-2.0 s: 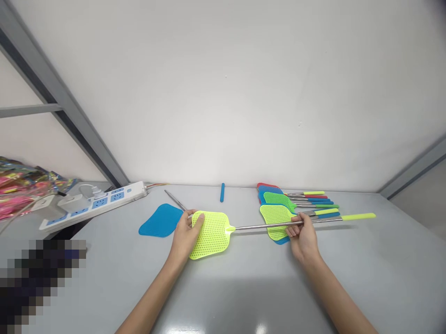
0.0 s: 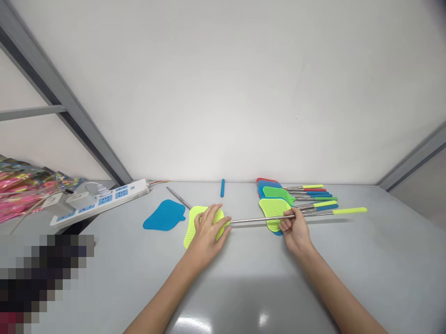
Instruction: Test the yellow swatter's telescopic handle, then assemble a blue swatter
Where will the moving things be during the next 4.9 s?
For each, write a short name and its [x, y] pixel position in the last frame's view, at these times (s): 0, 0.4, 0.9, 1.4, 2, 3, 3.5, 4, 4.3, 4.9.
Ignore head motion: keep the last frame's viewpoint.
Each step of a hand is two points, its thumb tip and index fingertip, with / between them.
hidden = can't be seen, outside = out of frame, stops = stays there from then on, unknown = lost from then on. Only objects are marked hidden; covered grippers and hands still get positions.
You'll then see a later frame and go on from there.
yellow telescopic fly swatter: [227, 223] [231, 240] [232, 246] [229, 246] [232, 249] [229, 239] [225, 240] [229, 232] [232, 228] [232, 224]
left hand: [228, 228]/[232, 221] [233, 238]/[233, 245] [236, 245]/[233, 259] [232, 245]/[228, 259] [234, 248]/[229, 261] [233, 238]/[229, 246] [231, 241]/[226, 247] [232, 252]/[234, 229] [227, 248]/[231, 221] [226, 243]/[224, 213]
right hand: [292, 208]/[289, 215] [292, 207]/[291, 219] [295, 215]/[292, 226] [293, 220]/[290, 232] [290, 224]/[287, 238] [289, 209]/[284, 216] [296, 208]/[297, 211] [303, 207]/[307, 214] [305, 207]/[309, 214] [303, 208]/[311, 214]

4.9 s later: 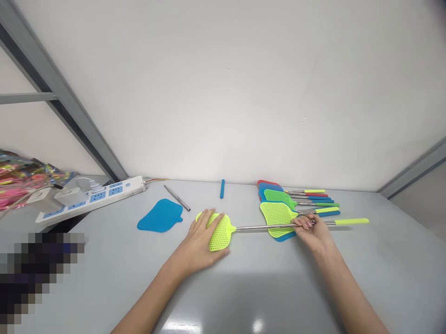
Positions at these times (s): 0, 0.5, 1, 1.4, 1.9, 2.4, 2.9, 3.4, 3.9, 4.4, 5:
yellow telescopic fly swatter: [232, 228] [232, 230] [231, 230] [232, 228] [233, 231] [231, 229] [231, 231] [227, 230] [227, 227] [232, 229] [231, 272]
left hand: [226, 249]/[223, 216] [230, 250]/[226, 219] [228, 244]/[226, 219] [226, 241]/[226, 215] [216, 244]/[225, 217] [206, 247]/[226, 217] [221, 242]/[226, 219] [211, 241]/[229, 226] [216, 233]/[228, 226] [231, 241]/[231, 219] [226, 271]/[226, 275]
right hand: [306, 214]/[314, 220] [305, 215]/[314, 220] [305, 216]/[313, 221] [305, 216]/[314, 222] [307, 216]/[315, 222] [305, 218]/[314, 222] [305, 217]/[313, 224] [302, 219]/[310, 224] [304, 217]/[312, 226] [310, 214]/[316, 221] [311, 206]/[315, 219]

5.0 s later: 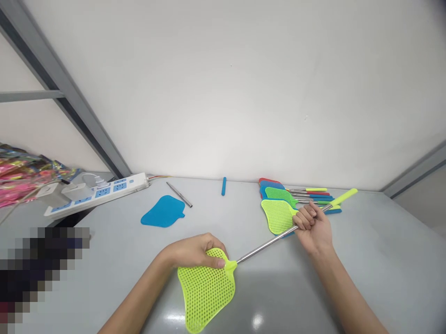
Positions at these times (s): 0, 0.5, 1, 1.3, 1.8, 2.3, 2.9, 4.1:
yellow telescopic fly swatter: [231, 265] [238, 262] [237, 255] [240, 250] [244, 242] [245, 223] [245, 220] [223, 234]
left hand: [227, 264]/[227, 269] [226, 261]/[229, 273] [225, 243]/[231, 255] [223, 240]/[225, 258] [219, 227]/[228, 237] [215, 218]/[228, 218] [212, 210]/[219, 205] [220, 237]/[223, 246]
right hand: [312, 203]/[316, 216] [315, 203]/[321, 215] [314, 203]/[320, 214] [316, 204]/[324, 215] [320, 205]/[328, 215] [323, 208]/[332, 217] [323, 210]/[330, 218] [295, 221]/[298, 236]

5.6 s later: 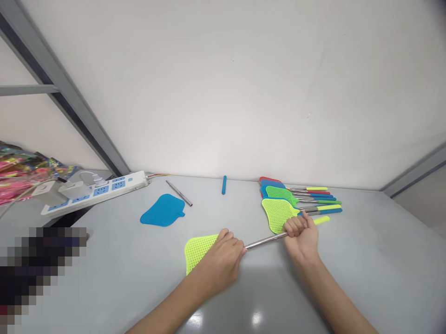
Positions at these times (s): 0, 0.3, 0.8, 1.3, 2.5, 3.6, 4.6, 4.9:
yellow telescopic fly swatter: [239, 250] [245, 257] [252, 237] [258, 241] [256, 220] [301, 215] stops
blue swatter head: [163, 211] [163, 211] [163, 211] [163, 211] [163, 211] [163, 211] [166, 208] [173, 208]
metal telescopic rod: [179, 193] [179, 193] [179, 193] [179, 193] [179, 193] [191, 199] [234, 236] [231, 241]
left hand: [243, 250]/[239, 266] [249, 256]/[246, 272] [232, 227]/[224, 209] [243, 236]/[244, 231] [229, 219]/[236, 218] [204, 215]/[210, 213] [181, 209]/[161, 203] [185, 211]/[169, 204]
right hand: [304, 212]/[306, 228] [292, 220]/[290, 238] [300, 215]/[300, 231] [296, 220]/[297, 237] [279, 207]/[276, 209] [314, 203]/[325, 202] [246, 248]/[245, 241] [247, 250]/[245, 246]

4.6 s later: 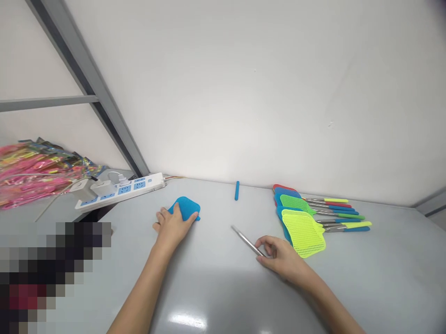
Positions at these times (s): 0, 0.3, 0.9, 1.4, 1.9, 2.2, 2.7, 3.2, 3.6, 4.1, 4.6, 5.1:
blue swatter head: [183, 210] [189, 210] [214, 218] [212, 212] [214, 211] [215, 217] [213, 214] [219, 217] [219, 218] [222, 221] [308, 164] [417, 236]
metal telescopic rod: [249, 244] [246, 250] [269, 243] [256, 238] [259, 237] [259, 247] [257, 245] [261, 246] [264, 258] [266, 252] [297, 232] [310, 224]
blue handle grip: [237, 190] [237, 190] [237, 190] [237, 190] [237, 190] [237, 190] [237, 190] [237, 190] [237, 190] [237, 190] [237, 189] [254, 198]
left hand: [196, 212]/[178, 204] [200, 214]/[184, 205] [211, 212]/[206, 208] [203, 205]/[204, 210] [205, 204]/[205, 211] [210, 207]/[206, 216] [208, 205]/[204, 213] [212, 208]/[210, 214] [213, 209]/[212, 215] [219, 210]/[220, 216] [238, 194]/[233, 192] [249, 205]/[250, 205]
right hand: [261, 258]/[259, 250] [262, 260]/[260, 256] [270, 239]/[265, 247] [268, 241]/[263, 248] [270, 240]/[263, 248] [271, 250]/[265, 262] [270, 246]/[262, 258] [270, 247]/[261, 256] [267, 253]/[260, 265] [271, 249]/[266, 263] [300, 225]/[295, 235] [304, 222]/[300, 222]

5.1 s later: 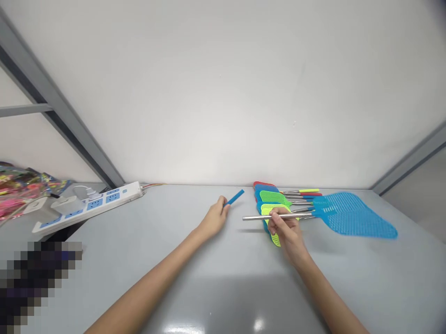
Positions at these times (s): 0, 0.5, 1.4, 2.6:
blue swatter head: [353, 215] [356, 238] [302, 194] [279, 191]
metal telescopic rod: [277, 216] [283, 223] [275, 234] [260, 232]
blue handle grip: [235, 198] [236, 222] [261, 257] [251, 253]
left hand: [228, 206]/[230, 206] [226, 228]/[232, 225] [252, 266]/[252, 286] [248, 258]/[247, 282]
right hand: [275, 215]/[273, 215] [289, 210]/[275, 221] [266, 220]/[267, 241] [270, 194]/[271, 213]

